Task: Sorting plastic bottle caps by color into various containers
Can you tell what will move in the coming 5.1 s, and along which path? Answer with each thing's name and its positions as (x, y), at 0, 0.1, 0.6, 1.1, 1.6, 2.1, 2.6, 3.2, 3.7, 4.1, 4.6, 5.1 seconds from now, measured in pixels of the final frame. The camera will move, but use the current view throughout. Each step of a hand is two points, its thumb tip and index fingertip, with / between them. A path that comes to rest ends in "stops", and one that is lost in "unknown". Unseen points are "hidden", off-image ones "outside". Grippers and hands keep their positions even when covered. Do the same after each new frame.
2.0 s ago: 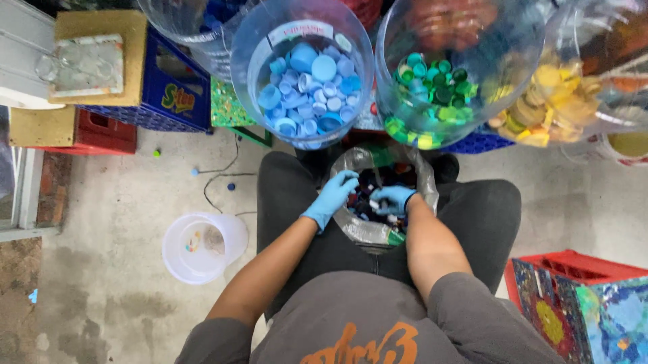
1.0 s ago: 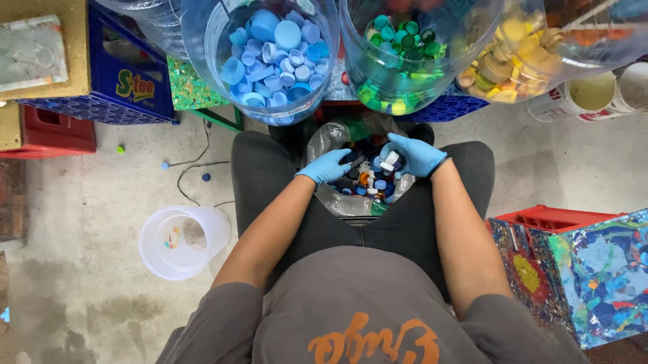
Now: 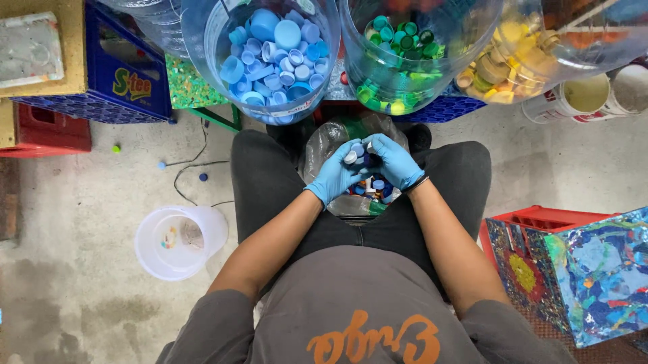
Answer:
white bottle cap: (371, 147) (370, 147) (377, 145) (380, 142) (374, 144) hidden hidden hidden hidden hidden (346, 158) (375, 149)
dark blue bottle cap: hidden hidden hidden hidden hidden (360, 148) (361, 149) (363, 151) (364, 137) (359, 146) (350, 147) (340, 147)
left hand: (353, 142)/(362, 141) (352, 143)/(359, 139) (353, 146)/(354, 144) (354, 150)/(355, 146) (373, 156)/(367, 146) (365, 154)/(358, 142) (362, 150)/(362, 145) (355, 147)/(364, 144) (354, 144)/(365, 142) (352, 145)/(361, 143) (346, 140)/(350, 139) (338, 140)/(349, 137)
right hand: (370, 137)/(365, 138) (369, 137)/(364, 138) (366, 147)/(367, 138) (370, 142)/(372, 133) (365, 146)/(367, 137) (367, 150)/(368, 146) (359, 160)/(356, 140) (363, 160)/(356, 142) (367, 156)/(359, 135) (358, 156)/(354, 140) (345, 161)/(347, 148) (368, 149)/(365, 145)

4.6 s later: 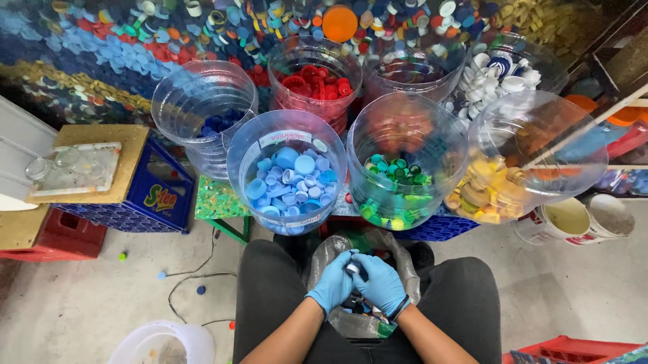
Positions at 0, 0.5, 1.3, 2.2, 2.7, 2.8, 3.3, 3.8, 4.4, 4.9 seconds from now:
white bottle cap: (352, 268) (379, 259) (371, 261) (371, 257) (370, 252) (368, 255) (444, 201) hidden hidden hidden
dark blue bottle cap: (355, 257) (346, 257) (192, 109) hidden hidden hidden hidden hidden hidden hidden
pale blue bottle cap: hidden hidden hidden (361, 262) hidden hidden hidden (352, 258) (353, 249) hidden
left hand: (351, 251)/(355, 250) (344, 250)/(354, 248) (204, 113)/(206, 111) (366, 265)/(358, 240) (366, 256)/(368, 252) (362, 252)/(370, 253) (351, 256)/(355, 259) (348, 254)/(350, 254) (354, 245)/(356, 252) (285, 167)/(285, 166)
right hand: (351, 270)/(353, 258) (373, 259)/(369, 255) (367, 260)/(369, 262) (367, 256)/(362, 255) (366, 255)/(363, 255) (366, 255)/(363, 257) (443, 200)/(440, 195) (545, 81)/(553, 67) (400, 264)/(387, 261) (380, 280)/(378, 281)

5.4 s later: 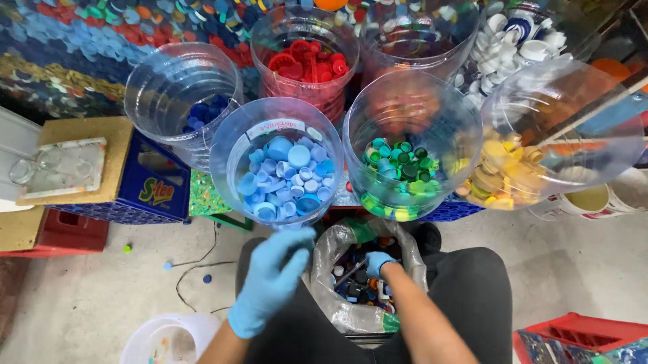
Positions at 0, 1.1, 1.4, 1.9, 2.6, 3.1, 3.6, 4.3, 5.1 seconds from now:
left hand: (304, 249)/(312, 237) (351, 260)/(355, 252) (351, 261)/(355, 253) (350, 257)/(354, 251) (349, 257)/(354, 252) (342, 254)/(347, 251) (363, 295)/(374, 286) (369, 290)/(363, 276) (357, 240)/(367, 249)
right hand: (369, 277)/(366, 268) (360, 268)/(370, 252) (351, 269)/(363, 250) (353, 267)/(355, 247) (358, 288)/(356, 272) (365, 271)/(366, 269) (373, 269)/(369, 264) (375, 273)/(378, 267) (373, 273)/(366, 262)

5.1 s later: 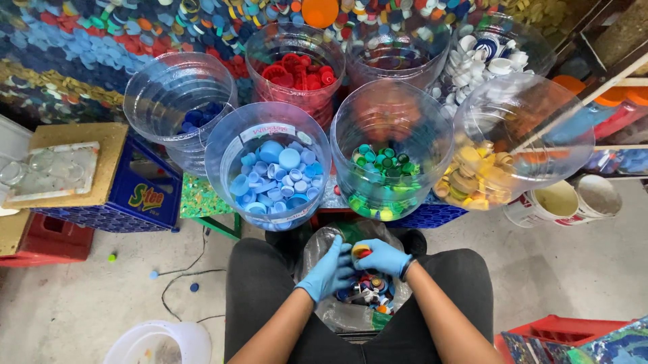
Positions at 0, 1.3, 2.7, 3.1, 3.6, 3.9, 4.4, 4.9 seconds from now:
light blue bottle cap: hidden hidden hidden hidden (370, 258) (356, 235) (285, 158) hidden
red bottle cap: (363, 254) (350, 277) (344, 282) (344, 283) (342, 284) (342, 284) (341, 282) (344, 277)
mustard yellow bottle cap: (359, 251) (346, 281) (340, 288) (340, 291) (339, 292) (338, 292) (336, 289) (338, 282)
left hand: (342, 237)/(351, 246) (346, 249)/(362, 249) (353, 256)/(362, 260) (356, 259)/(362, 266) (354, 259)/(363, 266) (352, 257)/(362, 266) (351, 254)/(362, 255) (348, 249)/(359, 250)
right hand: (356, 267)/(350, 257) (374, 279)/(346, 252) (359, 263)/(351, 249) (365, 259)/(356, 258) (367, 254)/(369, 260) (356, 232)/(347, 225) (291, 179)/(287, 158) (363, 266)/(350, 250)

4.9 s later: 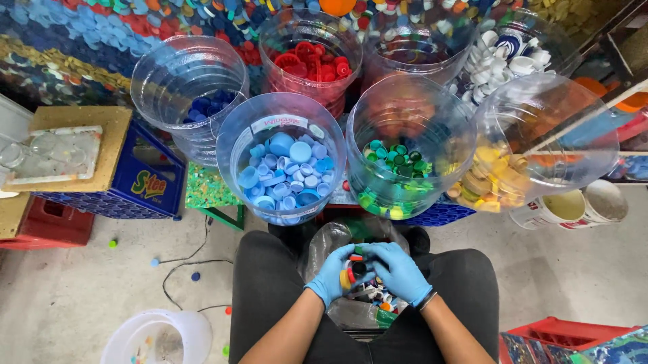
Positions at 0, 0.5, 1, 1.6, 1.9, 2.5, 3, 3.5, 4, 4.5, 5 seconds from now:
green bottle cap: (359, 251) (372, 245) hidden hidden hidden hidden hidden hidden hidden hidden hidden
red bottle cap: (350, 274) (351, 277) (353, 273) (355, 266) (357, 266) (376, 258) (385, 245) (376, 244) hidden hidden hidden
left hand: (355, 246)/(366, 248) (358, 249)/(367, 251) (352, 245)/(369, 249) (348, 242)/(367, 243) (346, 241)/(363, 237) (354, 246)/(365, 239) (353, 244)/(367, 237) (348, 242)/(364, 235) stops
right hand: (371, 264)/(359, 248) (371, 252)/(368, 240) (427, 159)/(430, 136) (364, 276)/(365, 270) (371, 279)/(383, 275) (379, 261)/(374, 244) (387, 253)/(377, 227) (374, 252)/(362, 234) (337, 72)/(355, 45) (355, 255)/(345, 239) (359, 253)/(360, 235)

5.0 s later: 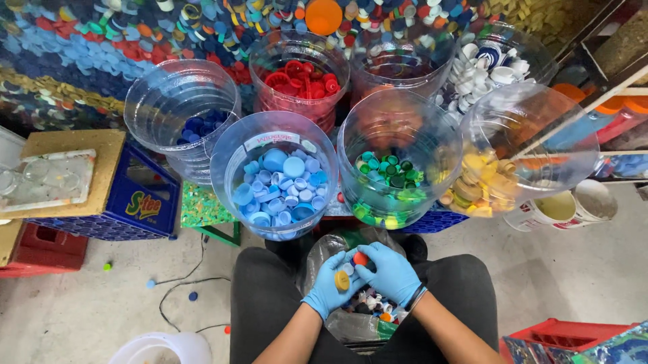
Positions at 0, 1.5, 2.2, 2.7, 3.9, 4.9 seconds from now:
mustard yellow bottle cap: (342, 280) (343, 278) (342, 278) (345, 279) (365, 275) (364, 271)
dark blue bottle cap: hidden (357, 270) (375, 248) (347, 262) (297, 233) hidden
left hand: (345, 252)/(358, 248) (338, 245)/(366, 244) (338, 246)/(362, 249) (345, 249)/(357, 251) (301, 236)/(307, 230) (259, 211)/(269, 209)
right hand: (357, 265)/(357, 247) (355, 279)/(351, 254) (374, 258)/(371, 239) (351, 269)/(347, 247) (361, 261)/(351, 262) (362, 257)/(348, 251)

